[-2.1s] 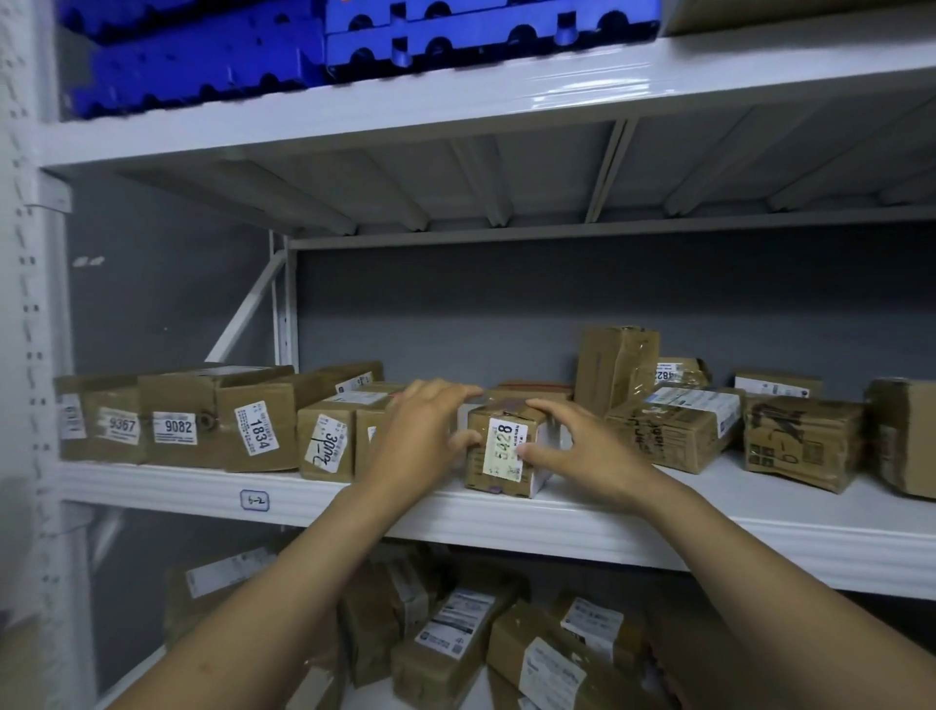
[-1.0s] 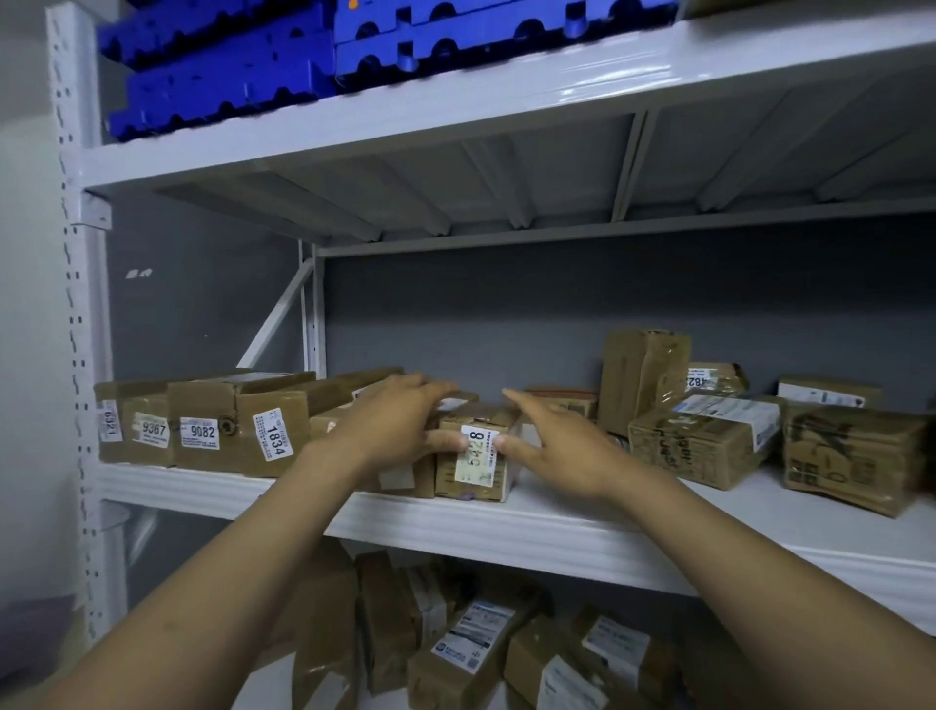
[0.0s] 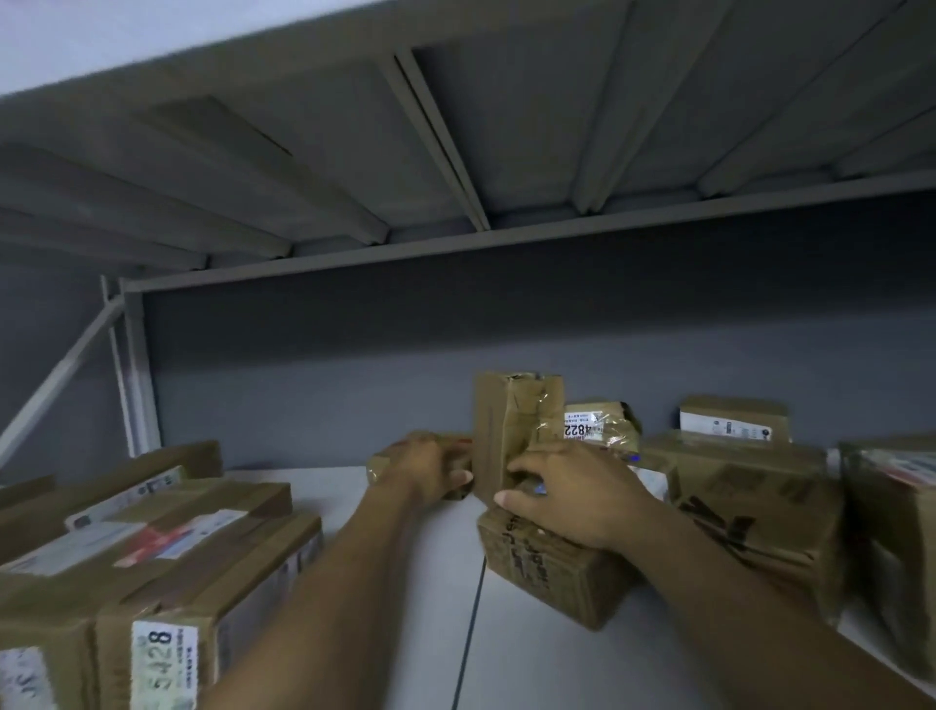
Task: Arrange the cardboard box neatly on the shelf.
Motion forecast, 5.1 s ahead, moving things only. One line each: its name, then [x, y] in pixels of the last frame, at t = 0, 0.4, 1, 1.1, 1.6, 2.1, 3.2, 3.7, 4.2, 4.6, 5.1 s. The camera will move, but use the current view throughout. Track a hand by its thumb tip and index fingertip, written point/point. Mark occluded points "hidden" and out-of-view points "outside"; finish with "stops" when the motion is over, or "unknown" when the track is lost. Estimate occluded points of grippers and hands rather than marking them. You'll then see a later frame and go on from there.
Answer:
red-striped cardboard box labelled 5611: [421, 466] [421, 481] [399, 491] [397, 495] [393, 498] [383, 479] [400, 457] [424, 598] [348, 592] [285, 596] [285, 593]
left hand: [469, 480]/[471, 453] [455, 488]/[416, 477] [436, 487]/[447, 470] [437, 487]/[443, 486] [455, 527]/[464, 465] [426, 468]/[428, 437] [427, 445]/[341, 402] [326, 556]/[364, 506] [198, 696]/[229, 543] [203, 673]/[218, 520] [205, 674]/[189, 491]
right hand: [494, 490]/[507, 470] [486, 519]/[491, 489] [488, 498]/[498, 457] [492, 490]/[502, 450] [500, 490]/[509, 451] [494, 486]/[506, 442] [430, 522]/[444, 391] [383, 617]/[430, 496] [297, 587]/[303, 510] [200, 626]/[265, 482] [201, 639]/[280, 476]

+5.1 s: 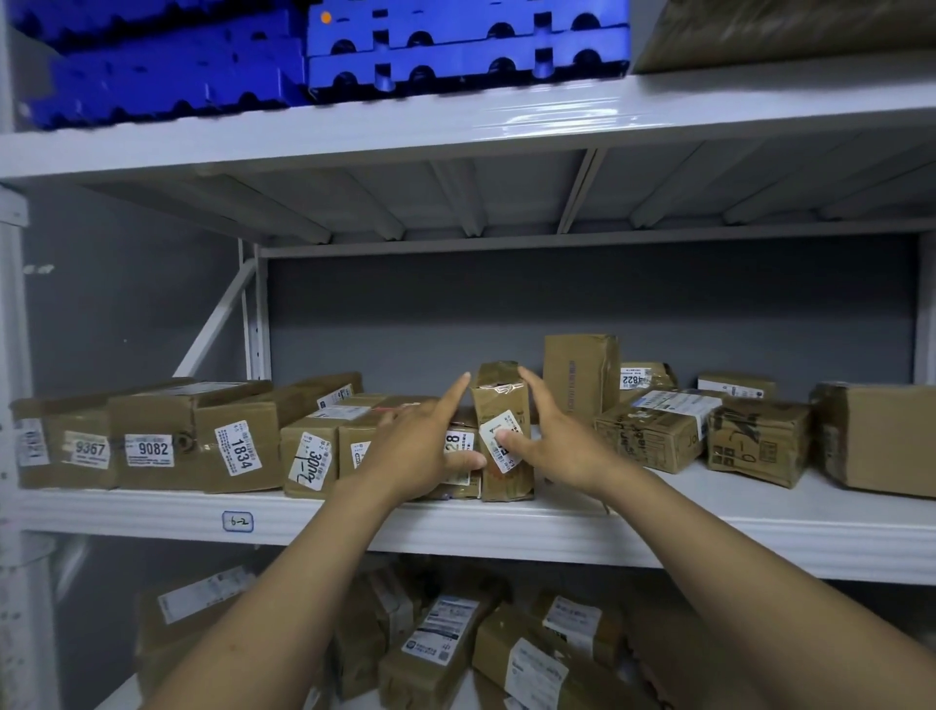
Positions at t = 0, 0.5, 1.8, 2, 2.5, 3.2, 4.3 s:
cardboard box labelled 6023: [581, 378] [581, 378] [593, 385] [580, 393] [600, 360] [709, 374] [700, 428]
left hand: [486, 455]/[465, 366] [511, 420]/[503, 345] [627, 357]/[597, 313] [630, 371]/[601, 318] [628, 365]/[599, 306] [709, 375]/[656, 348] [701, 467]/[615, 371]
right hand: [495, 431]/[519, 360] [531, 435]/[548, 376] [687, 430]/[698, 414] [685, 430]/[713, 420] [698, 410]/[691, 399] [805, 386]/[798, 355] [782, 455]/[805, 371]

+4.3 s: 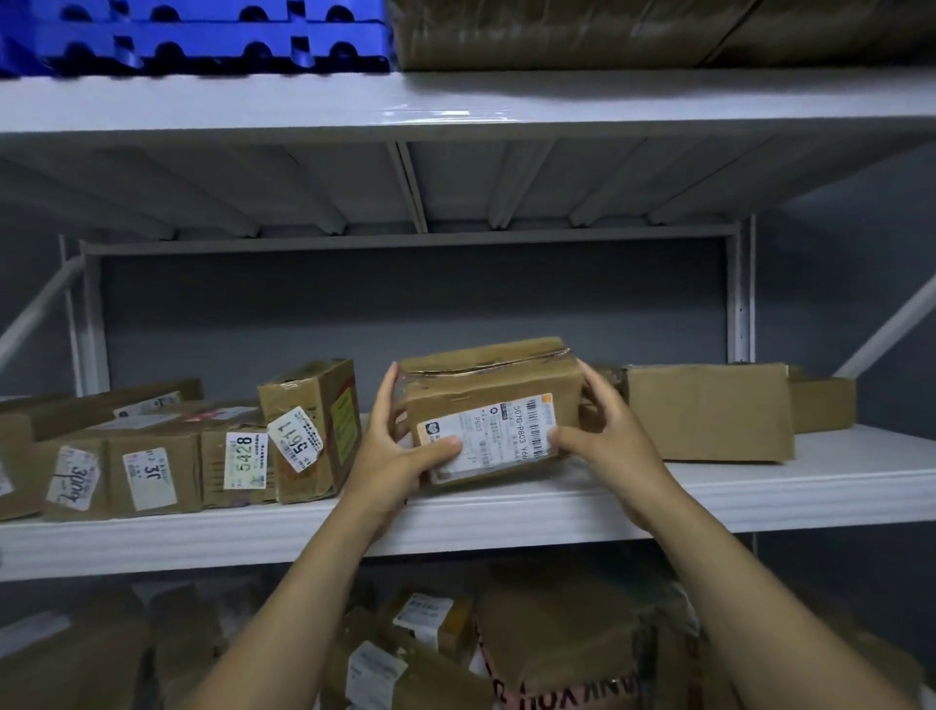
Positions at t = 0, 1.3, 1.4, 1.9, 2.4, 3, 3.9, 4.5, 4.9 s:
cardboard box labelled 6023: [490, 413] [458, 410] [451, 450] [387, 454] [371, 441] [378, 439] stops
patterned cardboard box with blank white sticker: [498, 410] [498, 410] [498, 410] [498, 410] [498, 410] [498, 410] [502, 412] [549, 368] [536, 379]
left hand: [470, 449]/[404, 362] [457, 471]/[402, 350] [452, 478]/[418, 362] [337, 414]/[313, 340] [302, 420]/[305, 363] [438, 373]/[429, 318] [514, 425]/[483, 383] [541, 362]/[539, 359] [569, 391]/[526, 340]
right hand: [545, 432]/[564, 354] [470, 435]/[488, 376] [451, 466]/[478, 382] [377, 443]/[394, 391] [360, 434]/[375, 385] [485, 421]/[485, 389] [598, 442]/[598, 429] [547, 394]/[554, 352] [532, 432]/[567, 340]

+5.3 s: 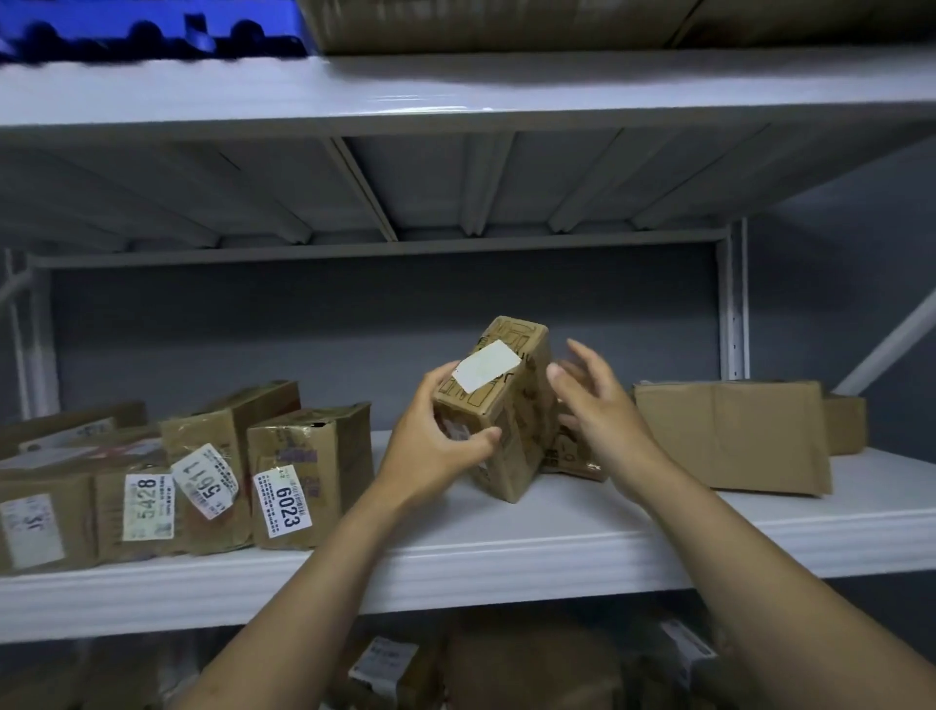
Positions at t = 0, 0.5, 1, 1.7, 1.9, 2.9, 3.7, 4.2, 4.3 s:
patterned cardboard box with blank white sticker: [497, 407] [510, 433] [459, 476] [380, 479] [371, 472] [378, 458] stops
crumpled taped box labelled 4822: [462, 389] [462, 389] [462, 389] [462, 389] [462, 389] [493, 395] [464, 403] [498, 342] [507, 340]
left hand: [493, 435]/[467, 369] [501, 475]/[464, 372] [464, 441]/[459, 384] [346, 491]/[346, 403] [335, 494]/[346, 411] [525, 403]/[510, 362] [481, 423]/[471, 367] [522, 377]/[484, 329] [536, 378]/[492, 330]
right hand: [547, 364]/[558, 335] [528, 443]/[550, 408] [463, 498]/[483, 384] [387, 477]/[393, 400] [373, 474]/[379, 400] [561, 433]/[550, 409] [579, 421]/[573, 409] [576, 412]/[564, 380] [577, 393]/[570, 357]

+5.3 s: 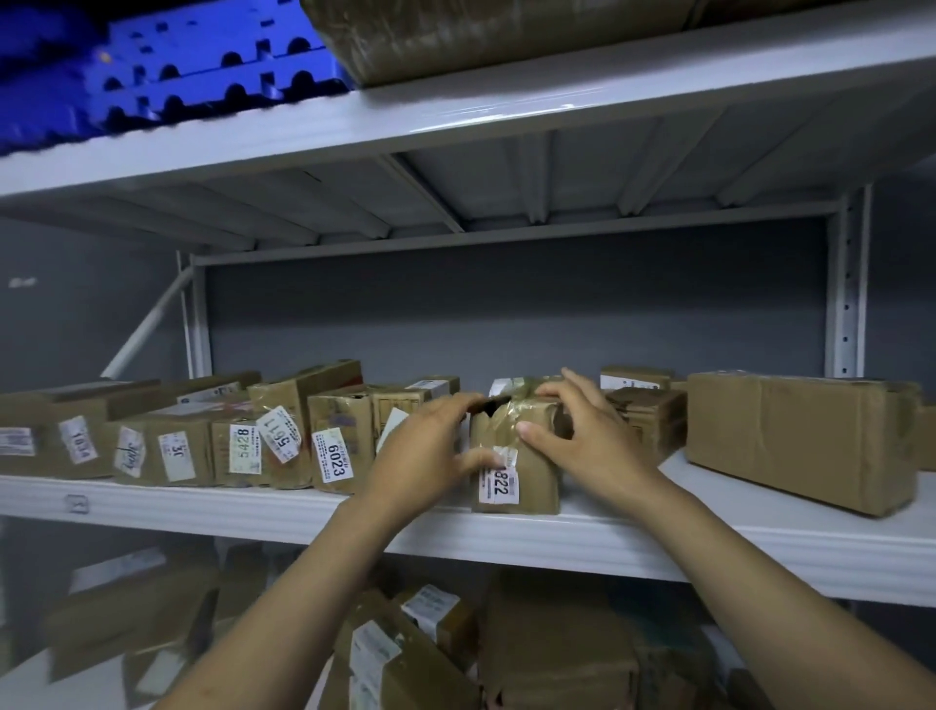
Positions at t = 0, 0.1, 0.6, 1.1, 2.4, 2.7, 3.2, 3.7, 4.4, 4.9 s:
crumpled taped box labelled 4822: [518, 451] [512, 452] [473, 446] [471, 445] [500, 440] stops
thin flat cardboard box: [524, 426] [524, 426] [524, 426] [524, 426] [524, 426] [524, 426] [548, 426] [571, 446] [601, 463] [599, 448]
small cardboard box with black markings: [651, 422] [651, 422] [651, 422] [651, 422] [652, 422] [674, 436] [694, 429] [703, 428] [721, 426] [721, 426]
large plain cardboard box: [800, 439] [800, 439] [800, 439] [800, 439] [792, 427] [826, 431] stops
left hand: [505, 453]/[493, 389] [482, 440]/[471, 377] [421, 450]/[423, 371] [448, 448]/[425, 372] [668, 424]/[611, 390] [666, 390]/[622, 377] [607, 436]/[583, 437] [644, 474]/[612, 440] [651, 500]/[638, 453] [651, 485]/[615, 458]
right hand: [519, 421]/[534, 386] [514, 423]/[527, 390] [468, 451]/[488, 385] [465, 453]/[491, 381] [753, 444]/[742, 426] [676, 431]/[660, 377] [682, 432]/[665, 389] [698, 430]/[683, 393] [692, 454]/[665, 440] [616, 442]/[607, 402]

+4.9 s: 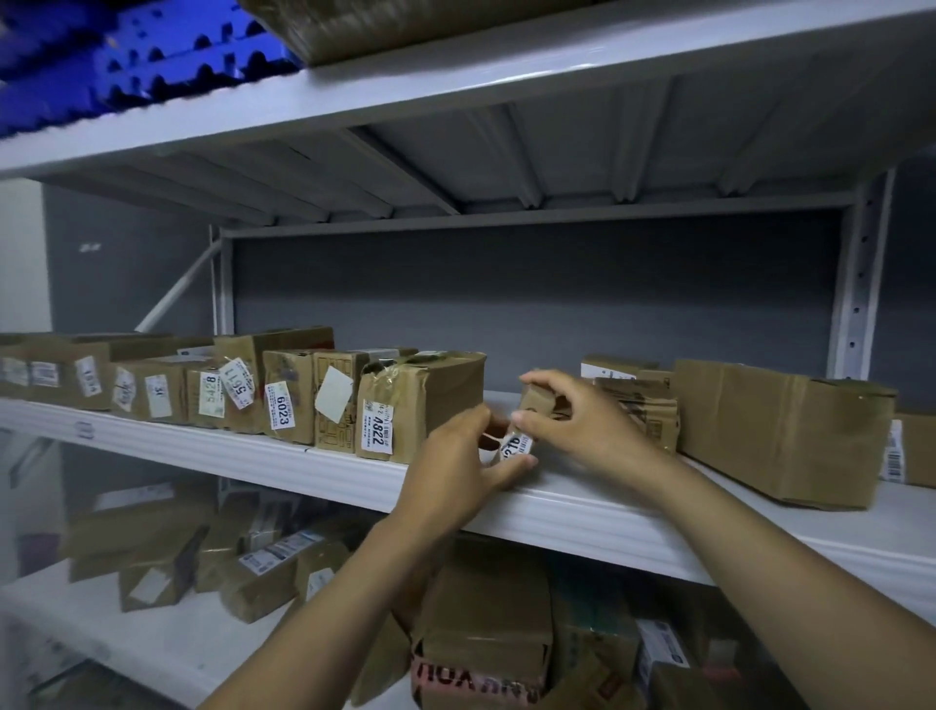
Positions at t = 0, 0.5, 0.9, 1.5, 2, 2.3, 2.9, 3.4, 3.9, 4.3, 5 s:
thin flat cardboard box: [529, 425] [483, 425] [450, 416] [449, 417] [463, 410] stops
small cardboard box with black markings: [643, 413] [643, 413] [643, 413] [643, 413] [643, 413] [643, 413] [658, 415] [620, 412] [634, 391] [605, 420] [633, 380]
large plain cardboard box: [780, 429] [780, 429] [780, 429] [780, 429] [780, 429] [788, 424] [786, 418] [773, 396] [783, 408] stops
left hand: [536, 454]/[512, 428] [423, 407]/[410, 337] [408, 415]/[408, 338] [420, 424]/[421, 341] [486, 394]/[497, 335] [578, 380]/[586, 342] [675, 423]/[660, 385] [661, 421]/[628, 393] [617, 446]/[621, 343] [598, 439]/[568, 371] [620, 434]/[602, 364]
right hand: [509, 410]/[514, 374] [466, 439]/[472, 365] [427, 419]/[451, 359] [422, 422]/[451, 350] [516, 425]/[521, 389] [644, 404]/[649, 381] [690, 409]/[681, 377] [687, 408]/[675, 391] [649, 372]/[676, 358] [634, 432]/[651, 400] [642, 397]/[687, 316]

